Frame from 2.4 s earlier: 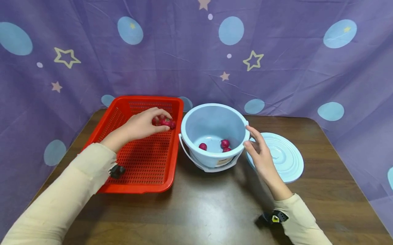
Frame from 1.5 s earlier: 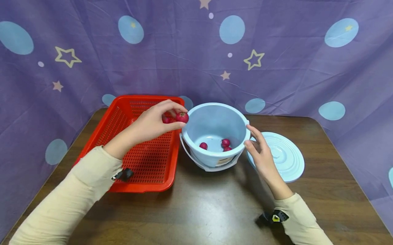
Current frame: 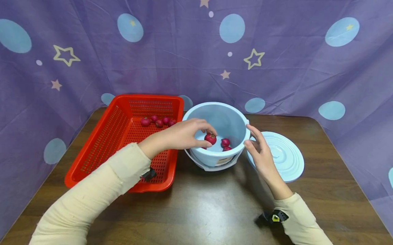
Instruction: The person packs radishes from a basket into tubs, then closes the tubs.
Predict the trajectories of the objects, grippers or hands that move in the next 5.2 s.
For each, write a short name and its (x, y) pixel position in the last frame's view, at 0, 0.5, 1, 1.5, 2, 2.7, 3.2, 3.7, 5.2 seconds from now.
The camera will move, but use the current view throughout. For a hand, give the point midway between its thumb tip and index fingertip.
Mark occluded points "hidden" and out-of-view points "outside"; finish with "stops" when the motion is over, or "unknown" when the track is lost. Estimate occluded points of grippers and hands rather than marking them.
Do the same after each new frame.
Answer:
red radish: (211, 139) (196, 144) stops
red radish: (172, 122) (172, 122) (172, 122) (172, 122) (172, 122) (172, 122) (171, 123) (171, 122) (177, 115)
left hand: (209, 141) (203, 129) (180, 112) (170, 113) (169, 117) (170, 123) (169, 125) (169, 125) (175, 117)

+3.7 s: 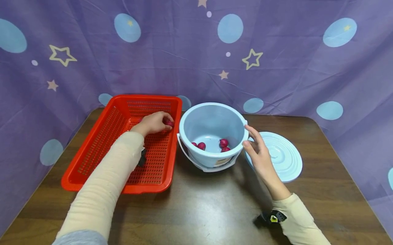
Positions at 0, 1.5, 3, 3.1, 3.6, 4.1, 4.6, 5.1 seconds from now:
red radish: (170, 123) (175, 117) (197, 126) (197, 130) (199, 135) hidden hidden hidden
left hand: (168, 125) (173, 118) (195, 128) (195, 131) (197, 136) (189, 126) (175, 114) (165, 112)

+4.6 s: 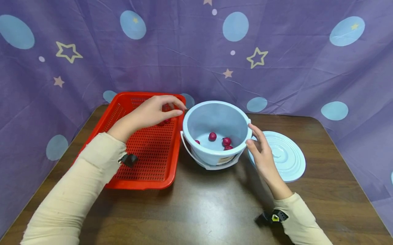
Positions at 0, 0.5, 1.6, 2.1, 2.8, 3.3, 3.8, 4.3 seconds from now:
red radish: (147, 120) (147, 120) (147, 120) (147, 120) (147, 119) (150, 116) (153, 109) (157, 107)
left hand: (179, 112) (169, 110) (152, 107) (146, 111) (145, 118) (147, 116) (151, 110) (156, 108)

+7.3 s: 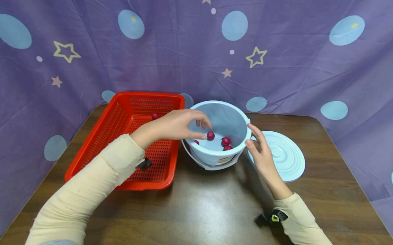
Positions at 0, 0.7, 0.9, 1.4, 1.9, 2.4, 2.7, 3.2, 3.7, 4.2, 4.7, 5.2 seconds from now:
red radish: (159, 122) (159, 122) (159, 122) (159, 122) (159, 122) (159, 122) (159, 122) (159, 122) (160, 120) (161, 110) (167, 108) (176, 109)
left hand: (204, 134) (189, 118) (180, 112) (166, 108) (159, 113) (156, 118) (156, 119) (158, 122) (158, 121) (159, 111) (165, 108) (175, 110)

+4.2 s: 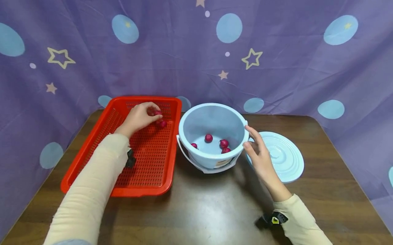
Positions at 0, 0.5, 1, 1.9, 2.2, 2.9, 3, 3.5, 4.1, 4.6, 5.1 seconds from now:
red radish: (158, 114) (163, 111) (173, 113) (180, 110) (185, 114) (196, 122) (197, 124) (197, 126) hidden hidden hidden
left hand: (156, 115) (162, 112) (171, 113) (179, 112) (184, 115) (194, 124) (195, 125) (195, 127) (192, 121) (184, 115) (170, 109)

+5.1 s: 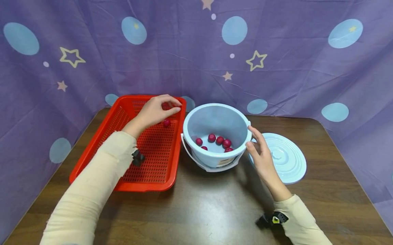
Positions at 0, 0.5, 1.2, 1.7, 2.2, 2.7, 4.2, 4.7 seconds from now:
red radish: (166, 123) (166, 123) (166, 123) (166, 123) (166, 123) (165, 120) (174, 117) (180, 113)
left hand: (176, 108) (167, 113) (164, 118) (166, 121) (163, 123) (162, 121) (170, 118) (177, 116)

